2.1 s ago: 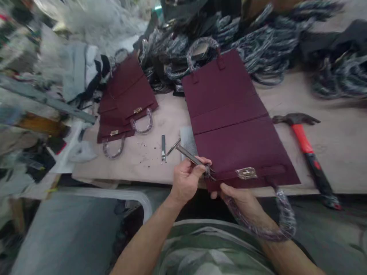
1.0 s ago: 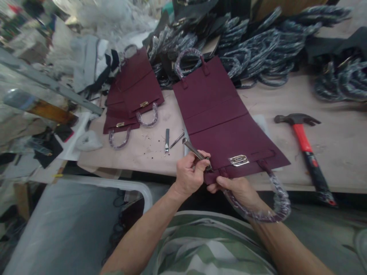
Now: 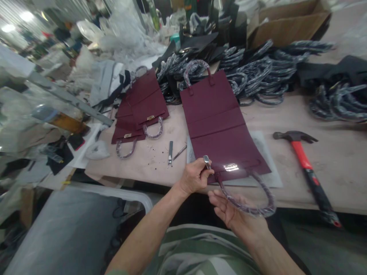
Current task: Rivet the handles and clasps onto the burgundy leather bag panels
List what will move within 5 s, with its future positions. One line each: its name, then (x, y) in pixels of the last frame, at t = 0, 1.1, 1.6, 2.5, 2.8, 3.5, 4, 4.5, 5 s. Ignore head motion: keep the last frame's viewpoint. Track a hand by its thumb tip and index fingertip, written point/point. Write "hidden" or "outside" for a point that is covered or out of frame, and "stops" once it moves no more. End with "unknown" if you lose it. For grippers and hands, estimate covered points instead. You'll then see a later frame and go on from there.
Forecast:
claw hammer with red and black handle: (304, 163) (325, 156) (314, 164) (305, 170) stops
two-pronged metal punch: (207, 162) (212, 161) (213, 169) (203, 167) (192, 154) (221, 151) (224, 152) (221, 153) (227, 158)
left hand: (211, 170)/(212, 166) (214, 171)/(213, 170) (214, 171)/(212, 173) (210, 169)/(210, 167) (208, 157)/(205, 156) (235, 156)/(232, 156) (238, 158)/(235, 158) (235, 160)/(234, 159) (236, 166)/(238, 165)
right hand: (226, 194)/(218, 192) (296, 178)/(302, 184) unknown

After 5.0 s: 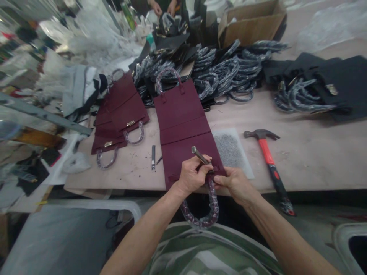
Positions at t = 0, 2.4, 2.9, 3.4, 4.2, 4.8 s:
burgundy leather bag panel with handles: (186, 137) hidden (189, 138) (184, 137) (181, 138) (179, 141)
two-pronged metal punch: (201, 157) hidden (212, 157) (132, 152) (128, 162) (128, 162)

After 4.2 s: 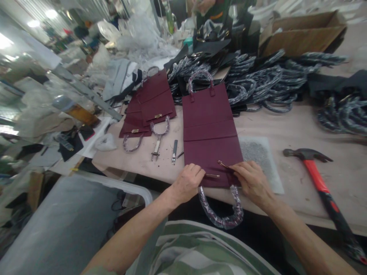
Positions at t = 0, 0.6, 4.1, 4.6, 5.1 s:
flat dark metal punch: (174, 150) (174, 150) (203, 156) (204, 161) (198, 164)
left hand: (198, 176)/(202, 178) (193, 187)/(202, 183) (216, 164)/(208, 159) (213, 169)/(209, 164) (206, 170)/(208, 166)
right hand: (237, 171)/(228, 169) (242, 181)/(236, 187) (217, 187)/(216, 197) unknown

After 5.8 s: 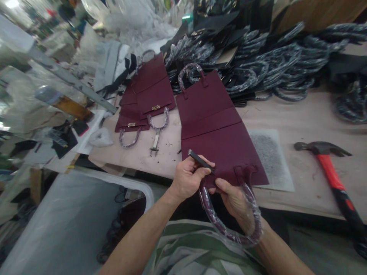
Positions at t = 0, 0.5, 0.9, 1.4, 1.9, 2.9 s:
burgundy leather bag panel with handles: (212, 130) (209, 130) (209, 129) (208, 129) (207, 130) (204, 131)
flat dark metal punch: (201, 160) (197, 159) (197, 161) (197, 162) (193, 159) (193, 159)
left hand: (209, 168)/(211, 165) (207, 166)/(205, 163) (206, 168)/(206, 164) (207, 168)/(207, 166) (205, 164)/(202, 161) (203, 168)/(200, 162)

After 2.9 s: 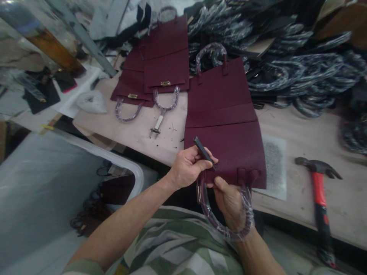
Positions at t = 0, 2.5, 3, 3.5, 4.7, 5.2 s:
burgundy leather bag panel with handles: (221, 124) (226, 127) (227, 127) stops
claw hammer with red and black handle: (320, 197) (320, 197) (320, 197) (320, 197) (320, 199) outside
flat dark metal punch: (204, 152) (208, 161) (211, 160) (215, 158) (225, 158) (226, 157)
left hand: (214, 164)/(211, 157) (216, 168)/(221, 166) (220, 168)/(224, 166) (221, 166)/(227, 164) stops

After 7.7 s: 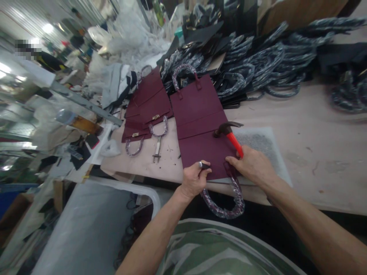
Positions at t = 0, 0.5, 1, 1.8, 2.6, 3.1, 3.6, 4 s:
claw hammer with red and black handle: (237, 147) (268, 157) (249, 151) (236, 146) stops
flat dark metal punch: (204, 166) (204, 165) (204, 166) (162, 141) stops
thin metal rod punch: (180, 157) (180, 157) (180, 157) (180, 157) (176, 152) (172, 158) (170, 156) (203, 159)
left hand: (209, 167)/(210, 165) (210, 168)/(211, 166) (212, 168)/(211, 166) (167, 148)/(166, 147) (174, 157)/(173, 156) (172, 155)/(170, 152) (175, 153)/(173, 149) (207, 154)/(204, 157)
right hand: (228, 156)/(238, 157) (249, 164)/(259, 173) unknown

